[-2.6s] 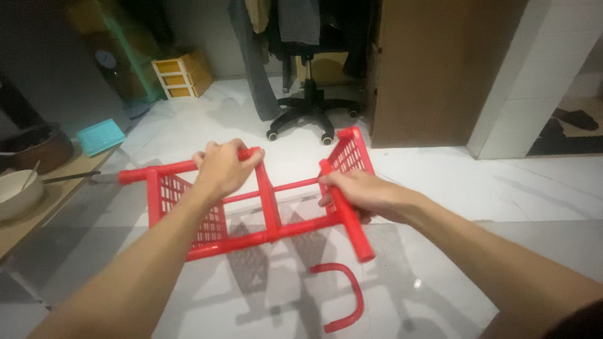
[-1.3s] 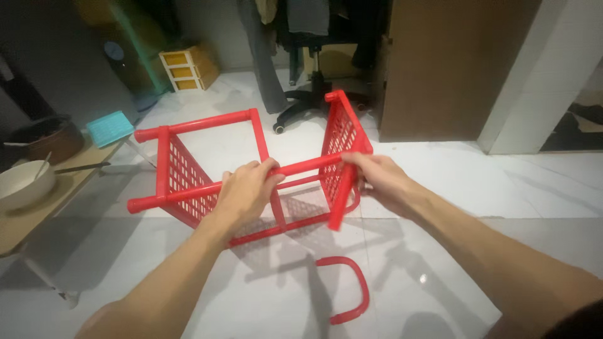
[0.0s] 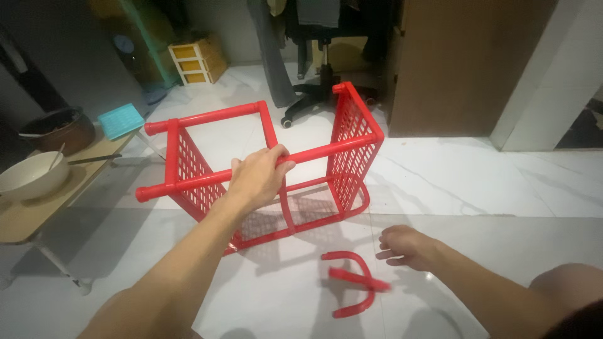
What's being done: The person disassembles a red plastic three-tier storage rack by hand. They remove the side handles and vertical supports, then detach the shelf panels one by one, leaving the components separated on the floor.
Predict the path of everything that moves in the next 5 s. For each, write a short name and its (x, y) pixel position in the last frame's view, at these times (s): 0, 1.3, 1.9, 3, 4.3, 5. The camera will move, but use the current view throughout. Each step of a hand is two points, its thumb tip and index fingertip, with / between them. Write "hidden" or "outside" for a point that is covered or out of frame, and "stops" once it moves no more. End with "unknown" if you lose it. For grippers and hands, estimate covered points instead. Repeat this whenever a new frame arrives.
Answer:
red plastic three-tier rack: (269, 169) (267, 169) (276, 168) (283, 173) stops
red plastic support tube: (332, 149) (330, 154) (332, 170) (339, 179) (336, 207) (372, 248)
left hand: (290, 164)/(285, 161) (291, 172)/(284, 165) (291, 195)/(267, 169) (299, 204)/(271, 199) (290, 190)/(277, 185) (291, 182)/(279, 186)
right hand: (384, 241)/(381, 235) (310, 180)/(300, 157) (306, 189)/(318, 182) (324, 191)/(335, 189) (337, 193)/(344, 200) (386, 247)/(381, 251)

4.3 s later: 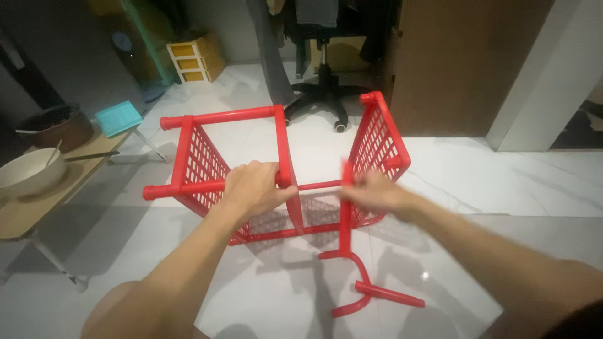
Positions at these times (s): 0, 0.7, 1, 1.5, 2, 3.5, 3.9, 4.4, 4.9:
red plastic three-tier rack: (283, 169) (286, 170) (289, 170) (285, 171) (282, 172) (296, 161) (284, 171) (277, 184) (283, 194)
red plastic support tube: (346, 207) (382, 248) (384, 251) (393, 233) stops
left hand: (293, 189)/(280, 185) (295, 182)/(282, 185) (299, 178)/(283, 183) (298, 178)/(282, 178) (290, 177)/(281, 185) (243, 205)/(239, 222) (179, 159)/(203, 161) (198, 153)/(195, 154) (175, 152)/(171, 167)
right hand: (339, 192)/(347, 200) (387, 246)/(383, 250) (395, 256)/(398, 251) (402, 257)/(399, 252) (395, 176)/(380, 189) (312, 138)/(299, 142) (290, 144)/(281, 149) (297, 154)/(287, 162) (379, 140)/(392, 135)

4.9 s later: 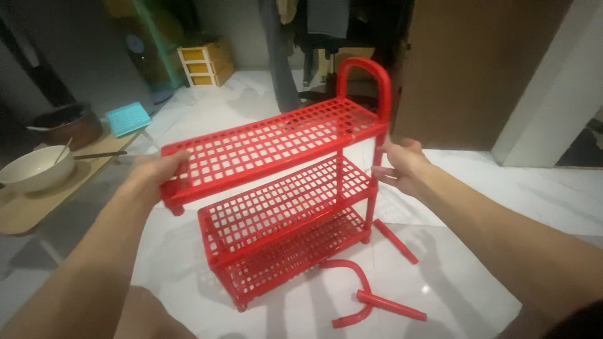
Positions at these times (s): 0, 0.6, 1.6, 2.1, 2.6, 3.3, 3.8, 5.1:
red plastic three-tier rack: (287, 198) (286, 201) (267, 204) (273, 202) (270, 198) (270, 200) (270, 200) (258, 201)
red U-shaped plastic handle: (366, 64) (366, 64) (366, 64) (366, 64) (367, 85) (364, 85) (363, 84) (346, 91)
left hand: (184, 154)/(179, 168) (294, 176)/(296, 143) (342, 153)/(328, 138) (368, 160)/(359, 148) (364, 159)/(355, 154) (366, 156)/(352, 155) (363, 147)/(352, 148) (349, 126)/(339, 135)
right hand: (383, 148)/(396, 144) (379, 144)/(376, 127) (355, 147)/(345, 144) (360, 169)/(357, 147) (363, 155)/(346, 165) (362, 156)/(343, 165) (366, 153)/(344, 163) (333, 166)/(321, 168)

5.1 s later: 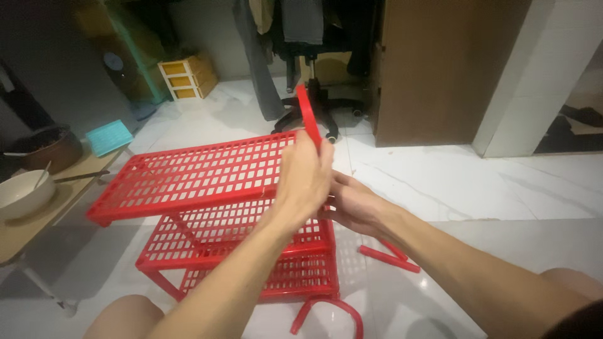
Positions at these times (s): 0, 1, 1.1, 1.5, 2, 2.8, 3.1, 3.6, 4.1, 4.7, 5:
red plastic three-tier rack: (240, 218) (243, 220) (243, 220) (254, 212) (255, 207) (255, 206) (269, 202) (273, 200) stops
red U-shaped plastic handle: (308, 113) (323, 113) (318, 109) (325, 104) (316, 107) (316, 107) (316, 107) (306, 114) stops
left hand: (326, 138)/(317, 147) (309, 170)/(315, 191) (307, 166)/(306, 175) (305, 155)/(316, 163) (298, 154)/(315, 161) (295, 173)/(305, 174) (286, 173)/(298, 178) (279, 172)/(290, 182) (282, 172)/(294, 183) (283, 172)/(299, 176) (284, 172)/(299, 178)
right hand: (315, 177)/(304, 179) (329, 171)/(325, 159) (327, 173)/(323, 158) (335, 169)/(327, 151) (333, 165)/(327, 155) (341, 157)/(344, 149) (346, 151)/(357, 136) (335, 149)/(341, 132) (335, 144)/(343, 139) (338, 141)/(349, 146) (339, 142)/(348, 145)

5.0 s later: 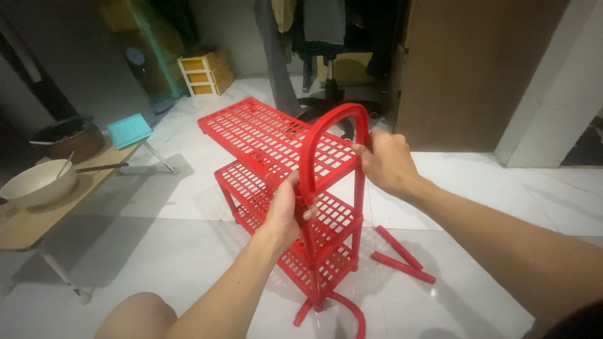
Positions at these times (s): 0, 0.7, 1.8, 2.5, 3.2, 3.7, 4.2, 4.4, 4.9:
red U-shaped plastic handle: (332, 115) (331, 115) (330, 120) (349, 126) (348, 126) (364, 131) (353, 129) (351, 128) (352, 122)
left hand: (299, 172)/(314, 178) (300, 175)/(316, 177) (296, 175)/(310, 181) (303, 174)/(309, 186) (304, 174)/(305, 188) (307, 175)/(308, 190) (304, 175)/(306, 190) (305, 175)/(306, 190) (305, 175)/(310, 188)
right hand: (355, 145)/(365, 149) (357, 146)/(363, 149) (361, 146)/(360, 134) (357, 135)/(362, 134) (354, 136)/(368, 138) (359, 142)/(370, 140) (358, 140)/(366, 138) stops

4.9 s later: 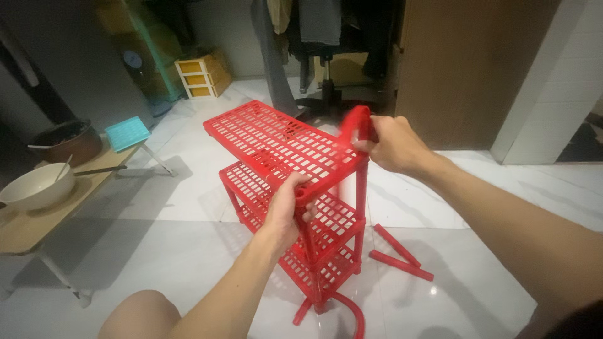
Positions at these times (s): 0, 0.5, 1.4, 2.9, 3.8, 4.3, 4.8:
red plastic three-tier rack: (292, 202) (292, 202) (292, 201) (253, 232) (254, 225) (261, 224) (264, 227)
red U-shaped plastic handle: (351, 122) (344, 63) (398, 243) (402, 291) stops
red U-shaped plastic handle: (342, 299) (342, 299) (342, 299) (380, 273) (384, 267) stops
left hand: (304, 175)/(310, 189) (302, 176)/(305, 189) (305, 190)/(297, 185) (332, 223)/(327, 209) (333, 197)/(329, 189) (347, 184)/(342, 175) (351, 191)/(344, 183)
right hand: (354, 144)/(361, 138) (364, 121)/(369, 125) (400, 259)/(398, 261) (413, 287)/(409, 294) (364, 203)/(358, 199) (351, 203)/(354, 193) (355, 198)/(364, 201)

